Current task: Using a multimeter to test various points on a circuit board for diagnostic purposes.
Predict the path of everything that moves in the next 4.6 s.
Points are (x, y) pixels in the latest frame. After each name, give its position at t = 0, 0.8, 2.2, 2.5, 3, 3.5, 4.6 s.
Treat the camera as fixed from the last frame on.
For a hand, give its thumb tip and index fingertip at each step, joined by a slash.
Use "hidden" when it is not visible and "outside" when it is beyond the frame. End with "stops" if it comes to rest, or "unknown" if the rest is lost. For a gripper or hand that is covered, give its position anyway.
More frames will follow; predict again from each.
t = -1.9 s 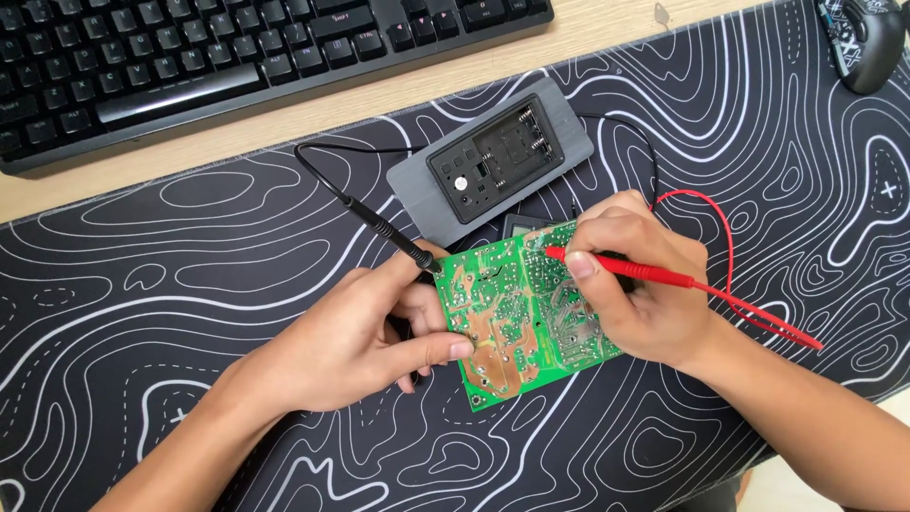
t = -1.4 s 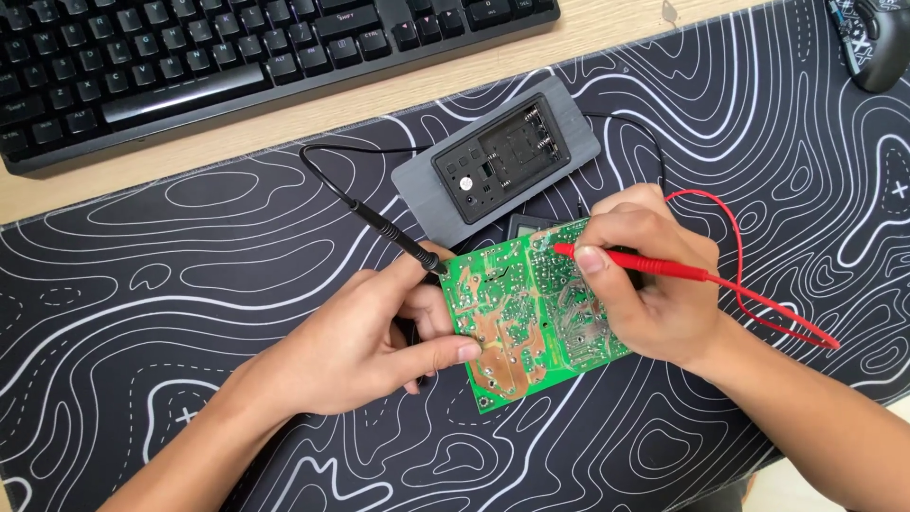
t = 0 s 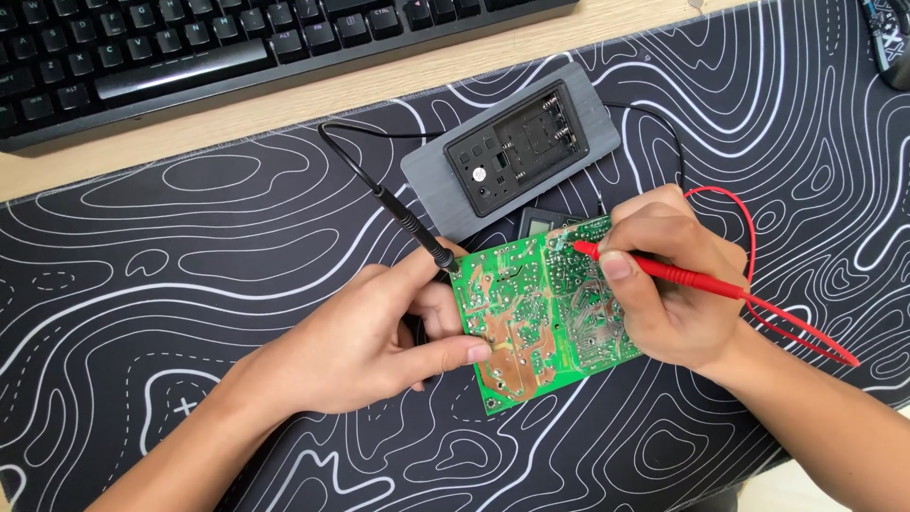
red multimeter probe: (658, 270) (654, 272) (654, 259) (654, 259) stops
right hand: (616, 254)/(610, 253) (608, 256)/(603, 255) (610, 241)/(608, 246) stops

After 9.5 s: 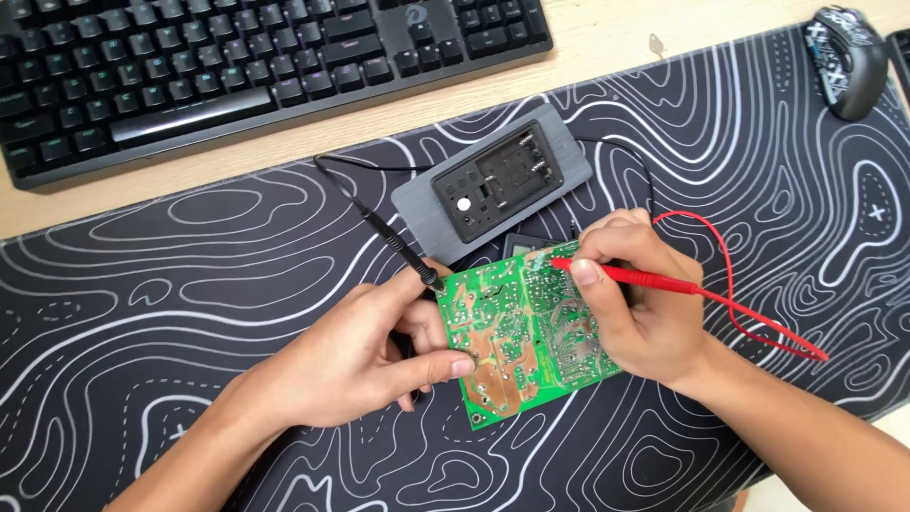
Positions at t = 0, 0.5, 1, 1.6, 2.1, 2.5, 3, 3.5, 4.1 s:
left hand: (468, 367)/(417, 337) (471, 370)/(432, 336) (471, 370)/(432, 334) (470, 369)/(446, 327) (470, 369)/(464, 319) (473, 369)/(437, 335) (472, 367)/(445, 333) (472, 368)/(434, 333) (459, 371)/(465, 302)

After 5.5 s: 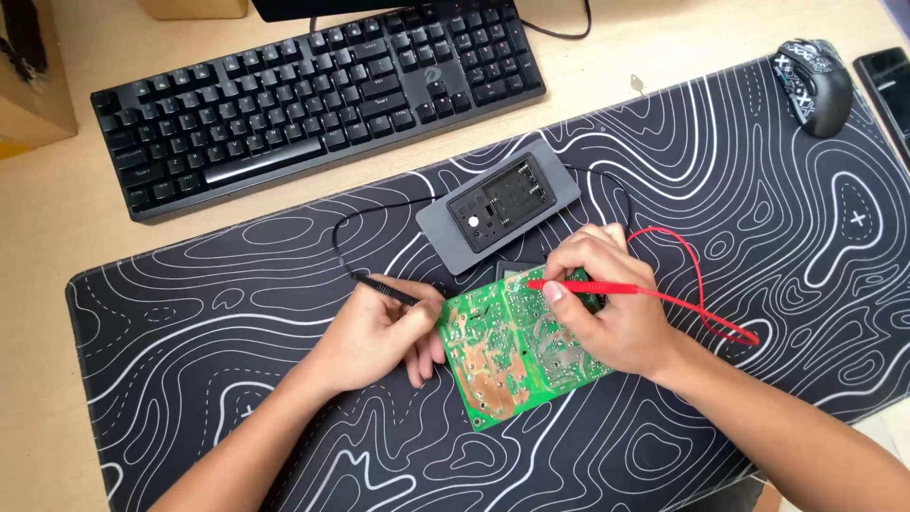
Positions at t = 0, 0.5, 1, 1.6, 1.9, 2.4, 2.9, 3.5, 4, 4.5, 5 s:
red multimeter probe: (584, 286) (579, 298) (583, 294) (579, 302) (581, 300) (587, 292) (585, 297) stops
black multimeter probe: (392, 292) (382, 295) (384, 301) (386, 310) (398, 318) stops
left hand: (440, 304)/(441, 346) (433, 288)/(425, 327) (434, 298)/(431, 351) (435, 287)/(415, 333) (444, 290)/(426, 330) stops
right hand: (547, 281)/(550, 284) (542, 290)/(548, 297) (543, 283)/(551, 292) (543, 290)/(552, 296) (545, 289)/(555, 297) stops

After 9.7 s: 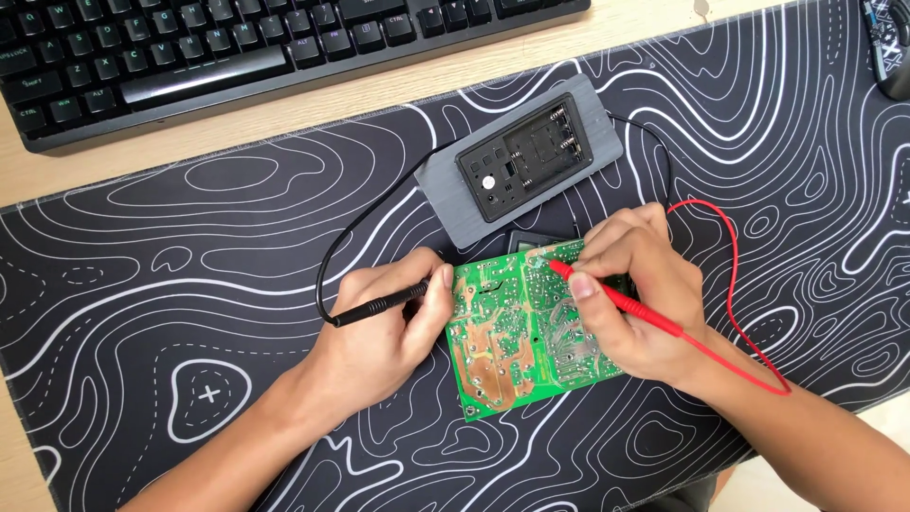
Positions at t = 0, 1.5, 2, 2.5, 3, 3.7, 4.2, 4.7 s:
red multimeter probe: (616, 297) (612, 315) (612, 315) (610, 318) (610, 314) (613, 313) (614, 305) (612, 314)
black multimeter probe: (384, 303) (400, 316) stops
left hand: (448, 275)/(418, 315) (449, 273)/(432, 313) (449, 273)/(430, 314) (448, 272)/(428, 316) (448, 273)/(433, 316) (450, 273)/(438, 312) (448, 272)/(432, 314) (451, 273)/(430, 314)
right hand: (577, 275)/(586, 281) (576, 290)/(582, 293) (576, 290)/(579, 295) (574, 295)/(579, 307) (575, 294)/(580, 301) (575, 294)/(583, 298) (581, 283)/(592, 290) (576, 295)/(581, 300)

